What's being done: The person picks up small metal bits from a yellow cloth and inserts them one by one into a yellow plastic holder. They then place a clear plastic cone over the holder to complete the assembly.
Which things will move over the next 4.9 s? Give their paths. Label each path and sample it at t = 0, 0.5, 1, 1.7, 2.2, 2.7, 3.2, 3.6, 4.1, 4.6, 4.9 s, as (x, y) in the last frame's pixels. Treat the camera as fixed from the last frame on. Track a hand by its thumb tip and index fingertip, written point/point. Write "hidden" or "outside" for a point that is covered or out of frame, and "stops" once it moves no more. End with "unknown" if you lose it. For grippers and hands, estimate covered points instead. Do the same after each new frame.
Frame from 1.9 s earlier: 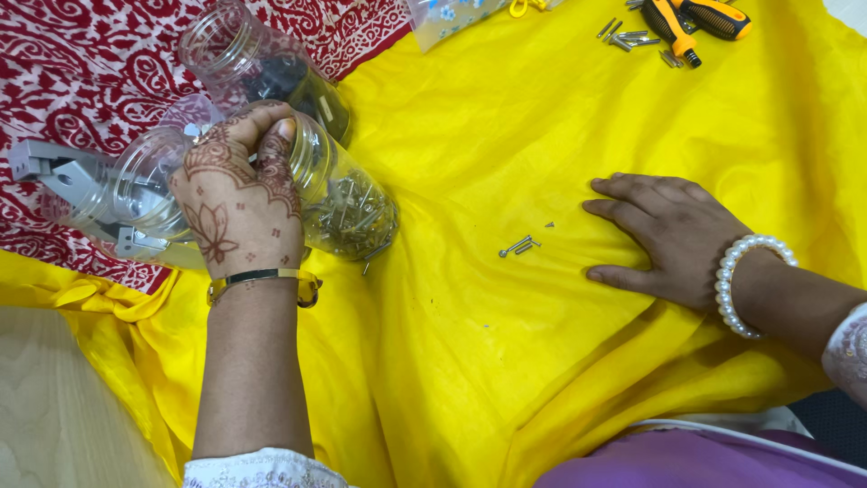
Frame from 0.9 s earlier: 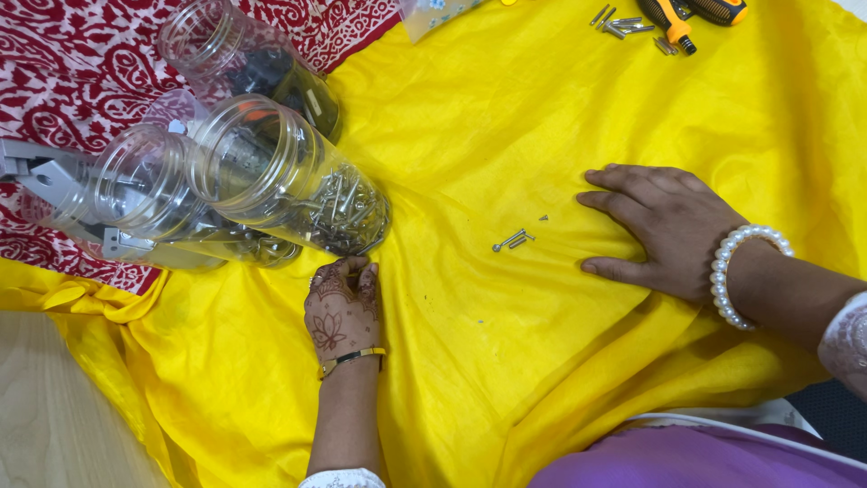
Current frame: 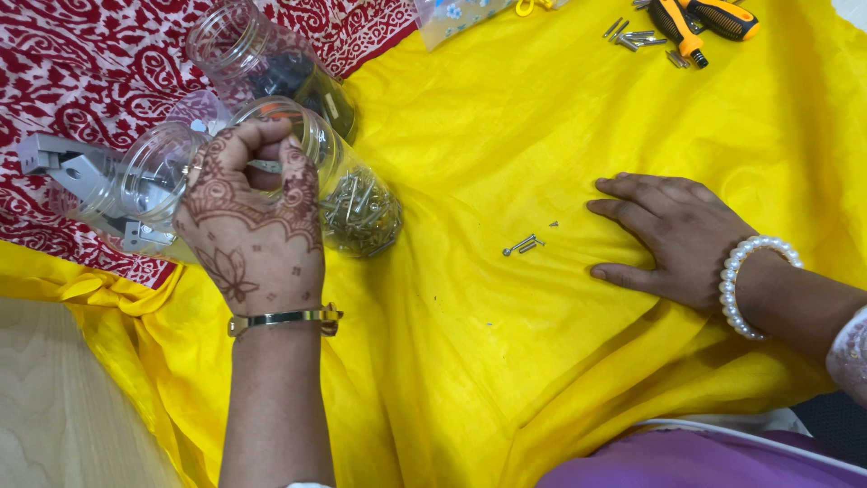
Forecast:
left hand: (294, 151)/(287, 130) (406, 200)/(419, 178) (577, 235)/(578, 199) (538, 244)/(541, 230) (520, 267)/(537, 249) (512, 244)/(517, 229) (314, 112)/(307, 80) (281, 123)/(271, 102) (350, 176)/(365, 155) (419, 255)/(417, 228) (417, 266)/(427, 250)
right hand: (599, 273)/(593, 201) (601, 272)/(595, 198) (599, 274)/(592, 197) (602, 274)/(596, 202) (601, 272)/(599, 205) (601, 274)/(594, 204) (601, 273)/(595, 200) (601, 272)/(594, 202) (600, 271)/(593, 199) (600, 269)/(585, 204) (605, 274)/(559, 242)

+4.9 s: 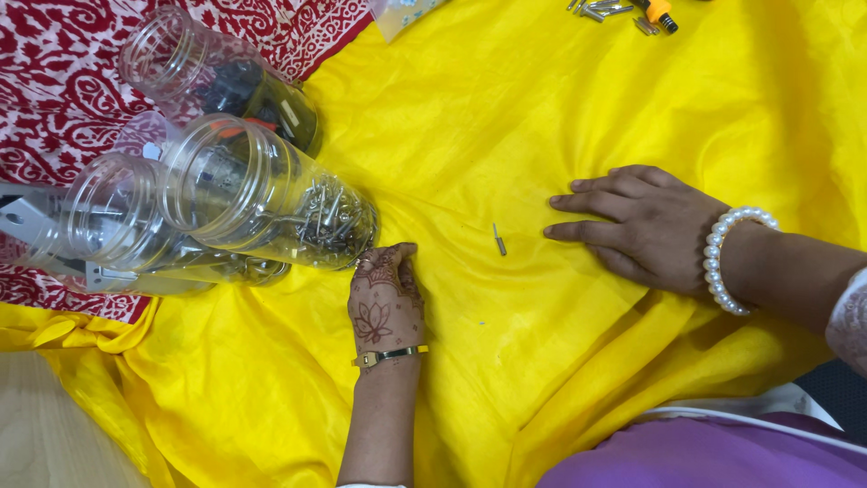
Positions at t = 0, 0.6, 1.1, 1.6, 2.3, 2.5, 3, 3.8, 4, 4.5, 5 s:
single screwdriver bit: (500, 243) (500, 243) (519, 244) (538, 245) (538, 236) (538, 239) (536, 247) (510, 244) (435, 182) (217, 155) hidden
left hand: (402, 265)/(411, 247) (479, 275)/(487, 252) (482, 282)/(489, 262) (504, 218)/(516, 198) (521, 257)/(538, 231) (523, 259)/(533, 240) (534, 257)/(534, 241) (505, 244)/(506, 237) (410, 181)/(431, 188) (210, 163)/(204, 161) (202, 158)/(216, 151)
right hand: (594, 258)/(544, 228) (546, 257)/(512, 234) (531, 264)/(530, 252) (541, 263)/(519, 243) (549, 253)/(552, 235) (550, 250)/(549, 232) (551, 258)/(551, 242) (544, 268)/(537, 231) (539, 269)/(538, 231) (542, 268)/(539, 240) (543, 265)/(539, 241)

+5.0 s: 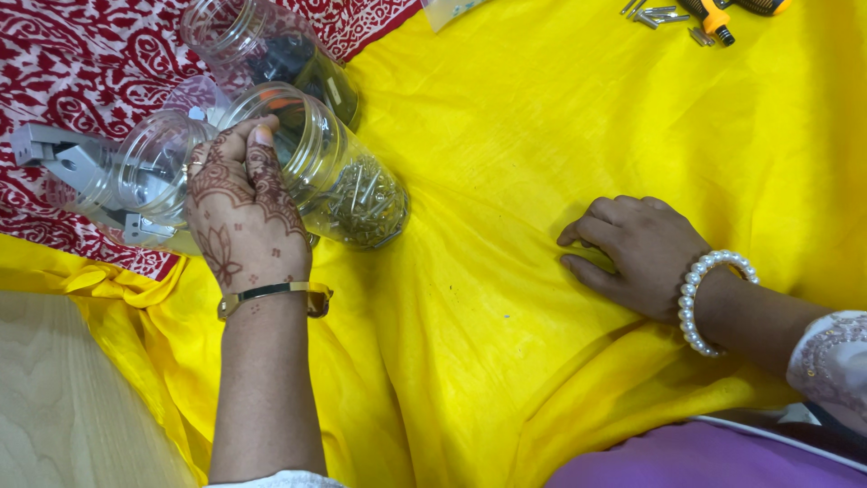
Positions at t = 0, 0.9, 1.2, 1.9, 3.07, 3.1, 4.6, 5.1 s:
yellow plastic bit holder: hidden outside outside outside (675, 45) (664, 52) (559, 132) (559, 132)
orange and black screwdriver handle: (709, 18) (709, 18) (709, 18) (709, 18) (709, 18) (709, 18) (720, 34) (703, 24)
orange and black screwdriver handle: (765, 5) (765, 5) (765, 5) (765, 5) (765, 5) (765, 5) outside outside
pile of metal screwdriver bits: (653, 15) (653, 15) (653, 15) (653, 15) (653, 15) (653, 15) (672, 43) (659, 33)
left hand: (258, 128)/(269, 123) (453, 141)/(377, 103) (620, 128)/(592, 79) (696, 102)/(679, 45) (726, 85)/(658, 10) (719, 85)/(650, 14) (831, 132)/(824, 53) (849, 121)/(832, 44)
right hand: (570, 265)/(567, 242) (595, 262)/(585, 248) (660, 183)/(653, 174) outside (677, 76)/outside (671, 83)/(692, 1) (717, 16)/outside (691, 18)/outside

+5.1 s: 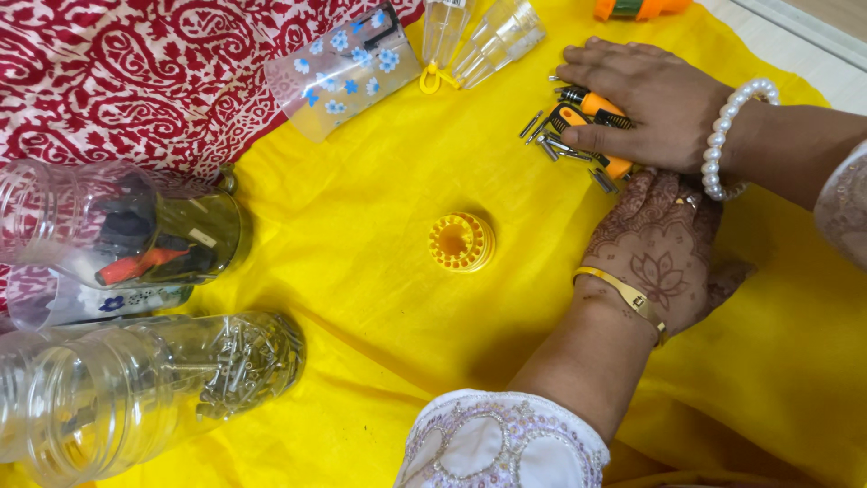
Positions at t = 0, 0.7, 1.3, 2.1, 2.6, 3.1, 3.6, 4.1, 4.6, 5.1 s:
orange plastic bit holder: (639, 8) (639, 8) (639, 8) (639, 8) (639, 8) (639, 8) (608, 34) (607, 45) (480, 145) (411, 222)
orange and black screwdriver handle: (591, 141) (541, 199) (510, 270) (460, 399) (493, 413) stops
orange and black screwdriver handle: (596, 106) (548, 175) (517, 238) (496, 315) (477, 274) stops
pile of metal screwdriver bits: (553, 137) (505, 185) (479, 223) hidden hidden (488, 252) stops
left hand: (747, 272)/(724, 179) (780, 284)/(742, 221) (758, 358)/(716, 332) (466, 283)/(435, 251) (524, 287)/(494, 232) (562, 276)/(544, 222) (546, 242)/(496, 193) (554, 244)/(498, 193) (494, 225)/(418, 144) (422, 272)/(364, 211)
right hand: (574, 142)/(565, 71) (532, 224)/(505, 151) (514, 284)/(475, 215) (466, 373)/(448, 318) (509, 235)/(492, 188) (564, 200)/(545, 165) (607, 114)/(592, 56) (625, 84)/outside (494, 191)/(479, 115) (415, 270)/(377, 203)

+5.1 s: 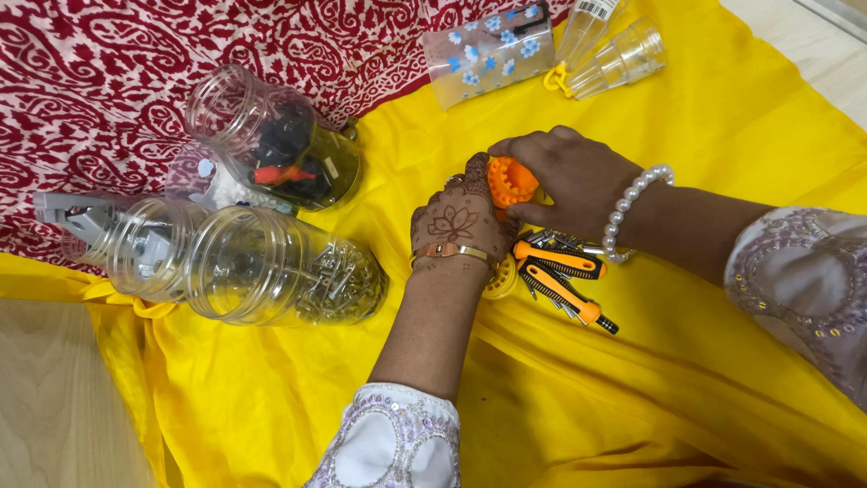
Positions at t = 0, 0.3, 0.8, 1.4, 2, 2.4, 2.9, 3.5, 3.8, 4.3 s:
yellow plastic bit holder: (500, 278) (500, 278) (500, 278) (500, 278) (500, 278) (500, 278) (489, 257) (493, 261) (494, 257) (489, 270)
orange and black screwdriver handle: (564, 294) (564, 294) (564, 294) (564, 294) (564, 294) (564, 294) (542, 293) (524, 299) (512, 290) (448, 291)
clear plastic cone cover: (618, 61) (618, 61) (618, 61) (628, 26) (621, 101) (609, 147) (603, 157) stops
left hand: (519, 218)/(480, 160) (523, 212)/(479, 152) (561, 63)/(545, 19) (582, 63)/(586, 35) (569, 129)/(556, 107) (525, 172)/(489, 145) (503, 276)/(467, 219) (520, 287)/(480, 240) (519, 287)/(467, 238) (530, 292)/(481, 239)
right hand: (515, 214)/(498, 151) (521, 207)/(499, 150) (614, 79)/(597, 17) (650, 49)/(631, 2) (627, 135)/(630, 81) (608, 179)/(605, 122) (544, 309)/(526, 271) (559, 301)/(533, 258) (541, 285)/(522, 243) (488, 283)/(465, 251)

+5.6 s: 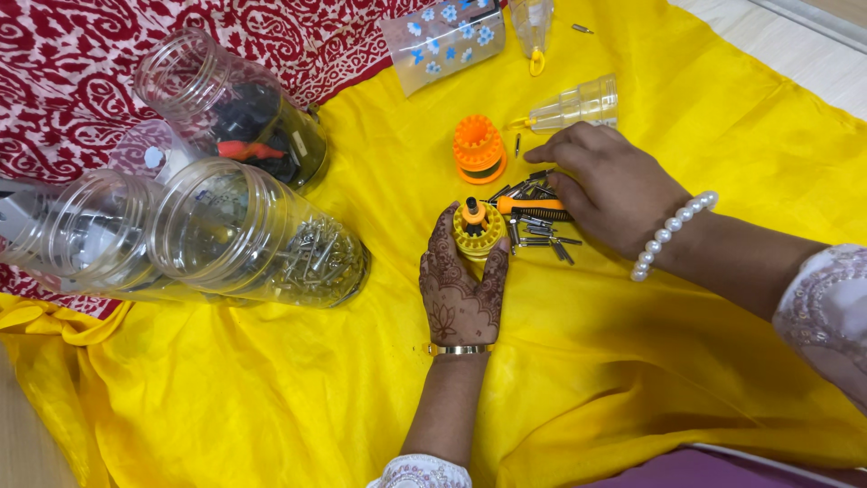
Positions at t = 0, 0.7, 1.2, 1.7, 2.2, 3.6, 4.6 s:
yellow plastic bit holder: (478, 232) (509, 245) (499, 251) (493, 257) (499, 261) (493, 263) (490, 258)
orange and black screwdriver handle: (473, 216) (495, 239) (491, 245) (485, 245) stops
left hand: (506, 241)/(455, 202) (530, 268)/(484, 221) (520, 269)/(477, 221) (523, 264)/(478, 225) (524, 267)/(485, 224) (519, 269)/(475, 226) (520, 266)/(474, 229)
right hand: (554, 185)/(535, 159) (572, 194)/(565, 185) (556, 183)/(547, 175) (513, 236)/(501, 227) (502, 242)/(491, 227) (501, 248)/(501, 236) (515, 229)/(513, 215)

